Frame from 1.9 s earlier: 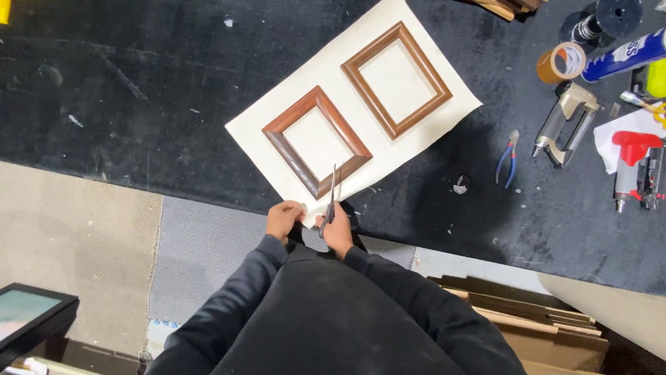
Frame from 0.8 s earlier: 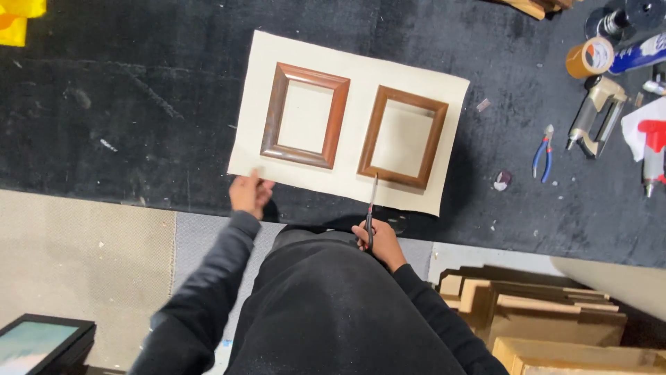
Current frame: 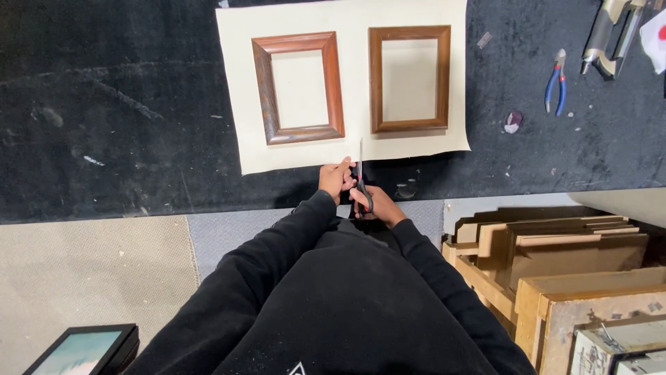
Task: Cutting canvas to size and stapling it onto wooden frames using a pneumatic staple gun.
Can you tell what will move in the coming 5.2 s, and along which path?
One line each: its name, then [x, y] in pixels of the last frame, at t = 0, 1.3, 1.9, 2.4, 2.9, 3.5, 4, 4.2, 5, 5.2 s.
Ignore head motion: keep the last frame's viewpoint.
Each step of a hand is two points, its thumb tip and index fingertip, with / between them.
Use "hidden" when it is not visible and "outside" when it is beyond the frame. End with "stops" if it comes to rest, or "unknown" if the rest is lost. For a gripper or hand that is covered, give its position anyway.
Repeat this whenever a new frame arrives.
scissors with red and black handles: [360, 177] [359, 166] [358, 159] [357, 147] [354, 133] [355, 119] [355, 111] [354, 109] [354, 102] [352, 99]
right hand: [349, 189]/[351, 200] [350, 179]/[355, 190] [344, 170]/[351, 184] [344, 156]/[350, 172] [341, 142]/[352, 159] [341, 127]/[356, 146] [342, 122]/[355, 139] [341, 117]/[354, 136] [342, 111]/[354, 129] [341, 107]/[353, 126]

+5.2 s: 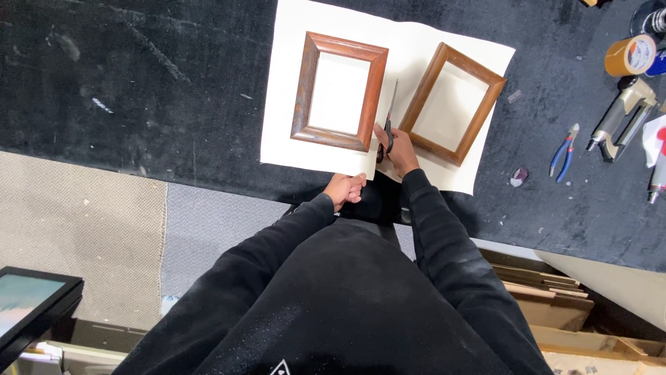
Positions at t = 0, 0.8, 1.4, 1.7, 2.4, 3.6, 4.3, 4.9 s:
golden-brown wooden frame: [453, 104] [453, 104] [453, 104] [453, 104] [453, 104] [460, 89] [466, 79] [469, 77]
white canvas piece: [445, 108] [444, 107] [444, 106] [444, 108] [444, 108] [446, 100] [449, 93] [452, 88]
scissors with red and black handles: [389, 120] [389, 118] [390, 114] [390, 119] [385, 151] [396, 88] [401, 57] [404, 41]
right hand: [376, 124]/[382, 144] [376, 125]/[380, 146] [375, 119]/[382, 142] [375, 124]/[383, 149] [373, 155]/[375, 173] [382, 89]/[388, 114] [388, 55]/[395, 83] [389, 42]/[394, 67]

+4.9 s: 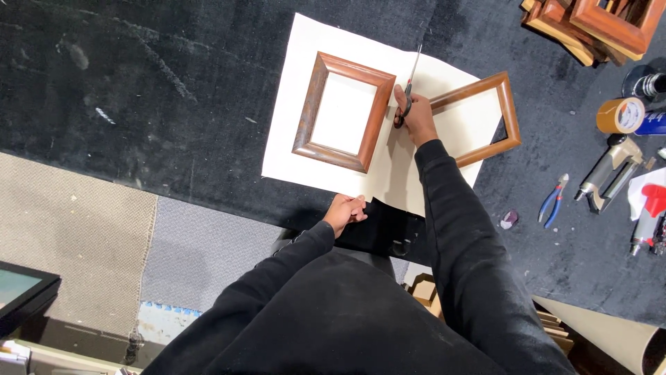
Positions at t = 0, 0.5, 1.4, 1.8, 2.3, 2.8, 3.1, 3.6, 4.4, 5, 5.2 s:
reddish-brown wooden frame: [343, 112] [343, 112] [347, 111] [338, 111] [338, 113] [337, 113] [339, 116] [335, 114] [337, 115] [263, 101] [266, 103]
golden-brown wooden frame: [468, 122] [472, 122] [472, 122] [472, 122] [472, 122] [472, 122] [472, 122] [472, 122] [472, 122] [457, 131] [441, 153]
white canvas piece: [338, 110] [338, 111] [342, 113] [342, 113] [342, 113] [338, 113] [343, 115] [334, 111] [334, 111] [264, 97] [267, 101]
scissors with red and black handles: [409, 85] [414, 73] [510, 200] [505, 203] stops
left hand: [363, 196]/[365, 207] [363, 196]/[366, 206] [326, 162]/[328, 145] [319, 162]/[322, 145] [310, 148]/[308, 131] [295, 113]/[290, 109] [302, 118]/[302, 105] [321, 132]/[321, 119] [311, 131]/[299, 112] [238, 122]/[218, 99] [264, 126]/[248, 106]
right hand: [394, 84]/[397, 107] [402, 66]/[404, 96] [492, 212]/[508, 206] [500, 213]/[511, 208] [379, 150]/[399, 139] [378, 136]/[393, 131] [364, 135]/[370, 136] [361, 132]/[367, 131] [365, 137]/[375, 134] [426, 178]/[430, 171] [416, 200]/[422, 190]

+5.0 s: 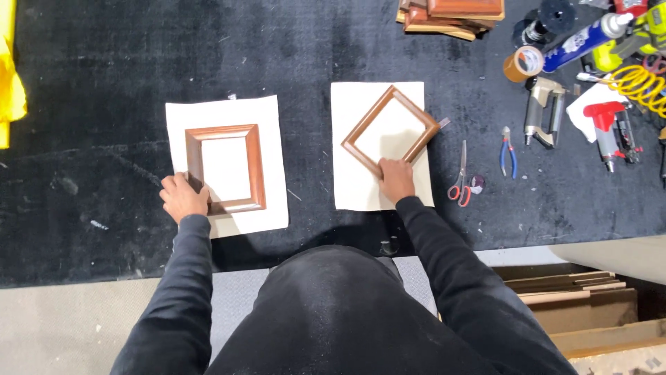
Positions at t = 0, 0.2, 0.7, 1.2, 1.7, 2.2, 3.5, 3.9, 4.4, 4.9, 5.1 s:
golden-brown wooden frame: [391, 132] [385, 154] [399, 176] [402, 166] [390, 150] [394, 142] [393, 132] stops
white canvas piece: [381, 146] [381, 146] [382, 147] [382, 147] [386, 147] [391, 143] [388, 132] [389, 133] [385, 134] [388, 137] [390, 140]
left hand: [206, 192]/[184, 179] [225, 186]/[206, 174] [342, 208]/[334, 187] [343, 195]/[337, 186] [354, 216]/[347, 192] [375, 199]/[374, 198] [381, 177]/[378, 170] stops
right hand: [382, 179]/[383, 172] [381, 200]/[382, 190] [396, 226]/[399, 212] [412, 216]/[410, 202] [402, 191]/[399, 183] [402, 188]/[400, 177] [403, 169]/[396, 166] [409, 169]/[417, 168] [402, 136]/[403, 133] [391, 97]/[399, 97] [397, 101]/[402, 105]

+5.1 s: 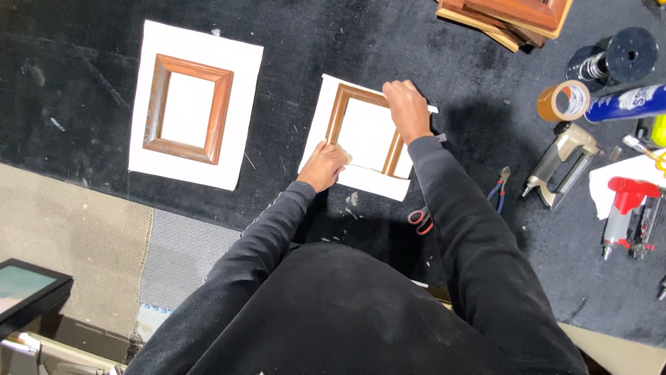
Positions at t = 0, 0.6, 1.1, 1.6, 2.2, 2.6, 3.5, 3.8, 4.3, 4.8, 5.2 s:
golden-brown wooden frame: [365, 132] [368, 177] [369, 181] [369, 180] [367, 178] [363, 183] stops
white canvas piece: [365, 135] [367, 179] [368, 184] [369, 182] [367, 180] [364, 184] stops
beige and silver pneumatic staple gun: [562, 164] [562, 164] [562, 164] [562, 164] [562, 164] [562, 164] [562, 164] [562, 164] [562, 164] [567, 169] [545, 173]
yellow coiled air hose: [658, 159] [658, 159] [658, 159] [658, 159] [658, 159] [658, 159] [658, 159] [658, 159] outside outside outside
left hand: [346, 169]/[346, 165] [348, 199]/[345, 199] [347, 202]/[344, 203] [348, 201]/[343, 202] [348, 199]/[346, 198] [350, 198]/[341, 202] [419, 233]/[412, 217] [484, 248]/[486, 243] [511, 226]/[509, 214] [567, 172]/[561, 145] [554, 176]/[542, 157]
right hand: [385, 95]/[390, 101] [394, 152]/[393, 154] [398, 170]/[392, 157] [393, 159]/[390, 144] [392, 152]/[391, 146] [391, 172]/[389, 161] [611, 306]/[614, 298] outside [653, 171]/[658, 161] outside outside

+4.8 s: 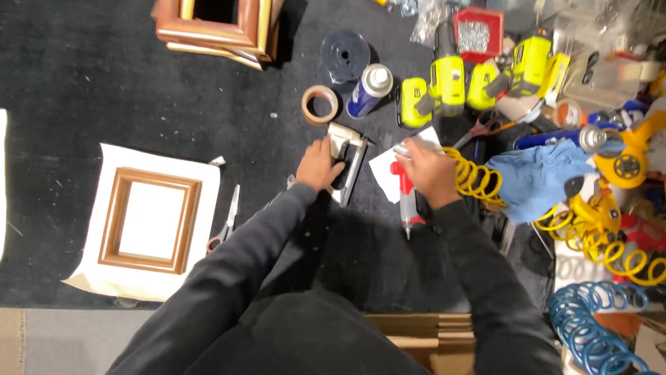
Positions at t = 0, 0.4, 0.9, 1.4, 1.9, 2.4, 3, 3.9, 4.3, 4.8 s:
golden-brown wooden frame: [151, 220] [151, 220] [151, 220] [151, 220] [151, 220] [151, 220] [151, 220] [151, 215] [166, 214] [167, 216]
white canvas piece: [148, 224] [148, 224] [148, 224] [148, 224] [148, 224] [148, 224] [148, 224] [149, 217] [163, 216] [166, 218]
scissors with red and black handles: [228, 223] [228, 223] [228, 223] [228, 223] [228, 223] [228, 223] [228, 223] [228, 223] [228, 223] [249, 222]
beige and silver pneumatic staple gun: [346, 162] [340, 170] [329, 202] [332, 239] [325, 255] [330, 243] [338, 226] [316, 220] stops
yellow coiled air hose: [541, 208] [599, 344] outside outside outside outside [333, 351] [276, 370] stops
left hand: [340, 166]/[326, 142] [341, 172]/[331, 155] [315, 195]/[326, 187] [311, 240]/[334, 235] [307, 253]/[331, 258] [327, 230]/[331, 245] [212, 273]/[223, 271] [56, 232]/[44, 205] [102, 223]/[97, 207] [103, 231]/[103, 229]
right hand: [398, 157]/[408, 142] [445, 213]/[464, 217] [342, 293]/[347, 312] [335, 327]/[333, 352] [325, 323]/[311, 337] [334, 276]/[329, 285] [327, 266]/[335, 259] [177, 233]/[213, 225] [184, 222]/[225, 229] [238, 227]/[248, 221]

